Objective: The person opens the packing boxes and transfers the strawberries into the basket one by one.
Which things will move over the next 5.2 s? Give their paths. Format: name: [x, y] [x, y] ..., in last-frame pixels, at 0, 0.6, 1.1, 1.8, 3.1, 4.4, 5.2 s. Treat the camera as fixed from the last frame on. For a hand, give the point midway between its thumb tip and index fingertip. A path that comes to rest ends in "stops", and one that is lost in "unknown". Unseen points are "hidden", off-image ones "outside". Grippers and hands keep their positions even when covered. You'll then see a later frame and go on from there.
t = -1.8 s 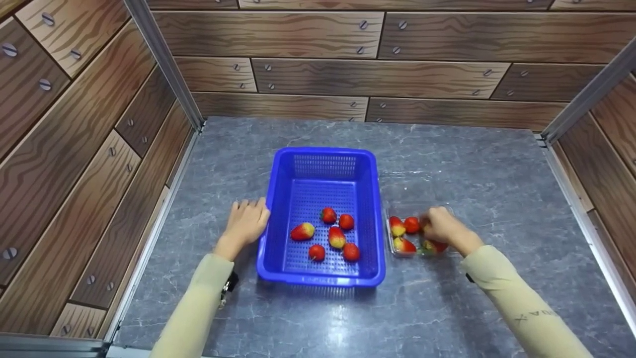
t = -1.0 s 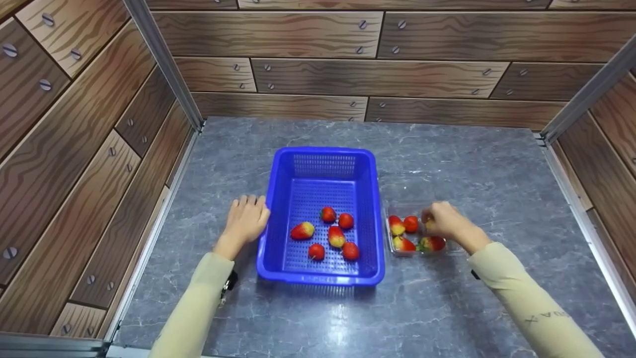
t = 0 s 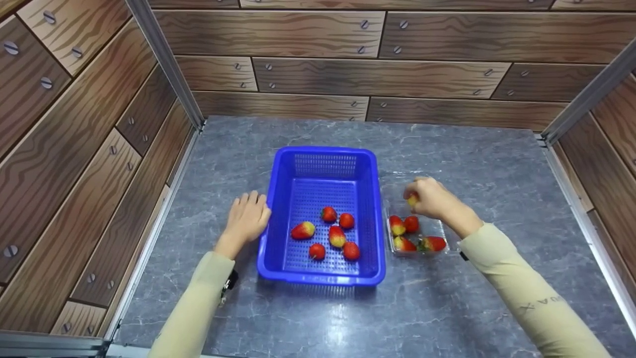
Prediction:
red and yellow strawberry: [411, 200] [382, 186] [360, 187] [344, 184] hidden hidden [347, 200]
right hand: [418, 208] [387, 194] [368, 193] [355, 195] [344, 198] [347, 204] [351, 175]

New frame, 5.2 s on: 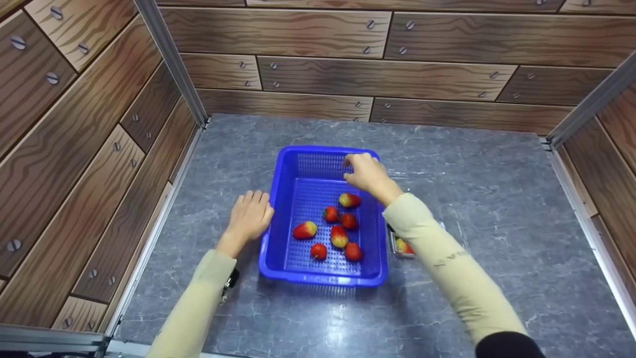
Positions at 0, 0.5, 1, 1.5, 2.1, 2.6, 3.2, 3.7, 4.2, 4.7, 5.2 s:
round red strawberry: [414, 227] [414, 227] [414, 227] [414, 227] [414, 227] [418, 222] [420, 211] [405, 192] [374, 179] [343, 180] [316, 190]
right hand: [355, 176] [384, 164] [415, 185] [423, 220] [419, 231] [422, 229] [422, 218] [407, 199] [379, 186] [351, 188] [325, 199]

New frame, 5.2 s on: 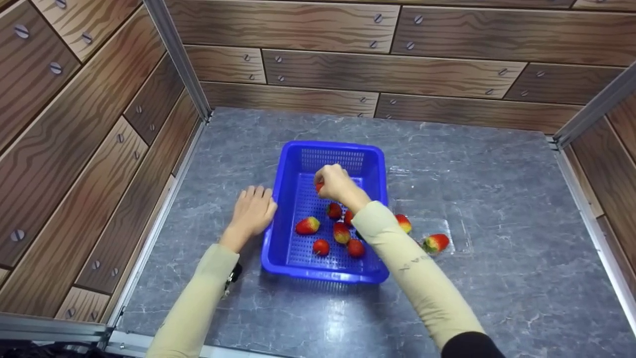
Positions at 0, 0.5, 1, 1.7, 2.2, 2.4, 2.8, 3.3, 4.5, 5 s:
round red strawberry: [320, 186] [313, 200] [315, 206] stops
right hand: [329, 195] [323, 207] [325, 212] [324, 207] [328, 197] [327, 192] [342, 180] [381, 176] [422, 236] [424, 240]

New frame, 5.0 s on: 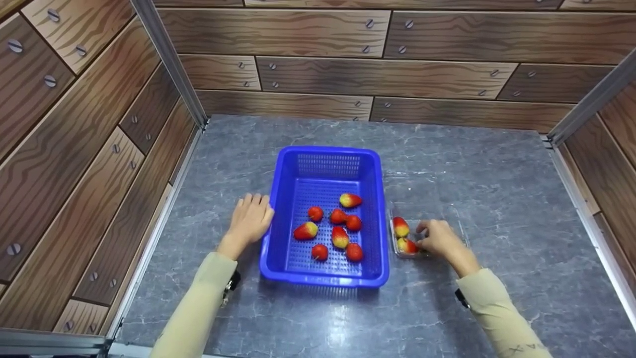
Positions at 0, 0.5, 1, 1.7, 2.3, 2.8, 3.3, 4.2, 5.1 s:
strawberry with green leaves: [432, 241] [431, 238] [430, 234] [435, 233] [426, 222] [406, 214] [382, 208] [329, 211] [321, 187]
right hand: [423, 242] [426, 245] [433, 245] [436, 240] [429, 228] [409, 218] [383, 211] [339, 218] [330, 194]

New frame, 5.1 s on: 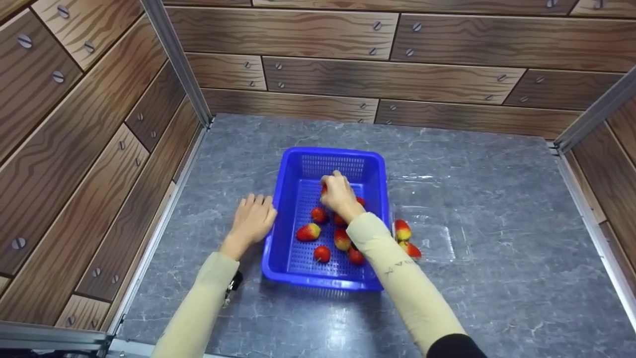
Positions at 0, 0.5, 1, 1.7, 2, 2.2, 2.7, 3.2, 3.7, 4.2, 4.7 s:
strawberry with green leaves: [325, 189] [330, 196] [328, 199] [331, 201] stops
right hand: [333, 195] [338, 201] [337, 205] [333, 198] [333, 190] [332, 183] [344, 174] [387, 177] [423, 201] [436, 233] [431, 245]

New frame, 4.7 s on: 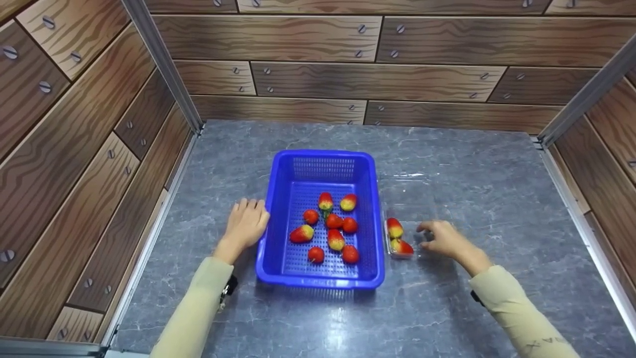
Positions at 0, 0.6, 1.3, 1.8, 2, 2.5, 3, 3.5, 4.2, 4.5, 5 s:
red and yellow strawberry: [401, 248] [399, 246] [402, 242] [408, 240] [410, 239] [403, 241] [408, 236] [415, 220] [400, 196] [376, 185] [335, 177]
right hand: [424, 241] [407, 247] [409, 248] [415, 245] [416, 244] [410, 247] [417, 241] [424, 227] [409, 204] [384, 193] [345, 185]

